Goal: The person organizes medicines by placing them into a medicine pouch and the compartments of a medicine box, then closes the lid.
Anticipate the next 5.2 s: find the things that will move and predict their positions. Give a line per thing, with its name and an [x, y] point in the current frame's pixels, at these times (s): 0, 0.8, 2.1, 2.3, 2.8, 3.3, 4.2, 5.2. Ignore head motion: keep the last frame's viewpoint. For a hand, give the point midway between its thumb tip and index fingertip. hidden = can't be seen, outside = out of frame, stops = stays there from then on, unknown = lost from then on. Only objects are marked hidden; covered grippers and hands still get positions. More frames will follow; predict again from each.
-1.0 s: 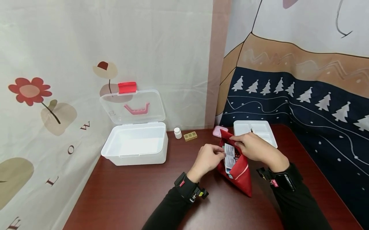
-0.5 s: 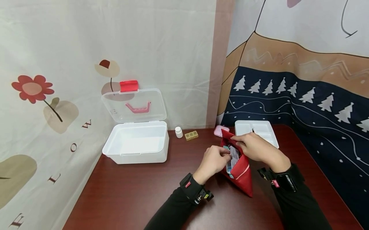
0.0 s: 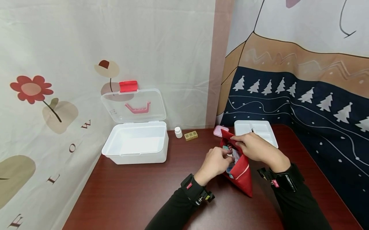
red zippered medicine pouch: [238, 167] [236, 166] [217, 161] [213, 161] [212, 160] [211, 160] [212, 160] [214, 158]
silver-white blister pack: [234, 158] [210, 158] stops
left hand: [234, 156] [219, 154] [202, 152] [200, 152] [202, 133] [203, 133] [203, 132] [205, 143]
right hand: [235, 142] [235, 142] [218, 140] [214, 141] [213, 141] [212, 141] [208, 130] [211, 126]

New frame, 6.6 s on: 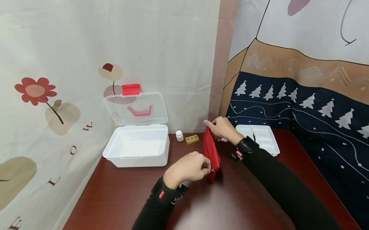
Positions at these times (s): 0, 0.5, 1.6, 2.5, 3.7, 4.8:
red zippered medicine pouch: [212, 152] [210, 150] [215, 151] [215, 142] [138, 140] [141, 146]
left hand: [209, 174] [208, 173] [199, 147] [186, 137] [112, 137] [169, 140]
right hand: [210, 128] [218, 150] [225, 160] [235, 136] [162, 137] [203, 148]

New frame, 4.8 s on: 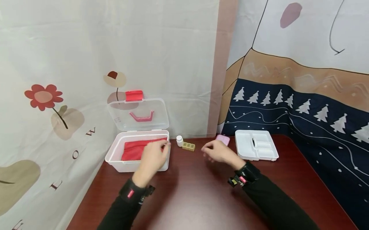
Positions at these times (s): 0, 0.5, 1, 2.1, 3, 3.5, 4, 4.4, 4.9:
white compartment tray: [256, 144] [256, 144] [256, 144] [228, 163] [209, 169] stops
left hand: [170, 144] [227, 161] [242, 152] [209, 178] [190, 169] [190, 165] stops
right hand: [204, 152] [259, 143] [280, 148] [250, 168] [230, 166] [227, 157] stops

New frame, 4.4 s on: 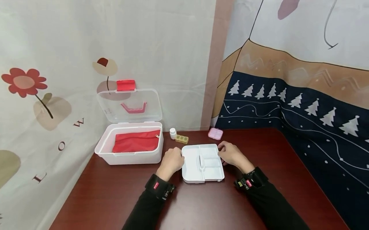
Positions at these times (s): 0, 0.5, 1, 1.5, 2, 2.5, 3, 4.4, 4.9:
pink square pill box: [215, 134] [215, 134] [214, 134] [214, 133] [206, 136] [192, 159] [190, 167] [192, 171] [192, 171]
right hand: [219, 152] [219, 152] [219, 136] [217, 136] [210, 142] [197, 164] [196, 171] [219, 151] [219, 154]

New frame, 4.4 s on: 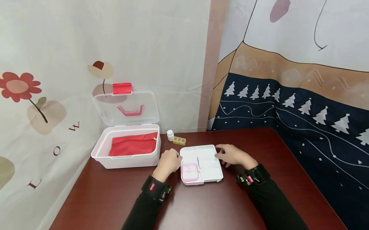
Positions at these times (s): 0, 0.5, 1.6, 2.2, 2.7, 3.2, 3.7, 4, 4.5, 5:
yellow rectangular pill box: [179, 141] [179, 141] [184, 141] [182, 142] [192, 136] [209, 147] [210, 151] [210, 151] stops
left hand: [181, 160] [182, 161] [183, 139] [179, 141] [189, 138] [207, 148] [207, 153] [208, 153] [195, 138] [175, 132]
right hand: [217, 152] [217, 154] [216, 155] [216, 156] [216, 155] [216, 157] [217, 161] stops

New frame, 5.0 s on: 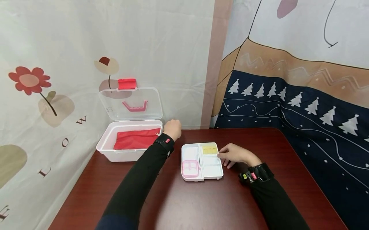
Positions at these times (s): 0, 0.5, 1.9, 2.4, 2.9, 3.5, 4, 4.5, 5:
white compartment tray: [202, 162] [202, 162] [202, 162] [202, 162] [202, 162] [202, 162] [203, 155] [176, 143] [134, 132]
left hand: [178, 129] [181, 131] [214, 170] [211, 164] [182, 153] [182, 162] [181, 156] [153, 144] [117, 129]
right hand: [218, 159] [218, 158] [219, 157] [219, 158] [219, 155] [219, 157] [220, 148] [197, 135] [156, 125]

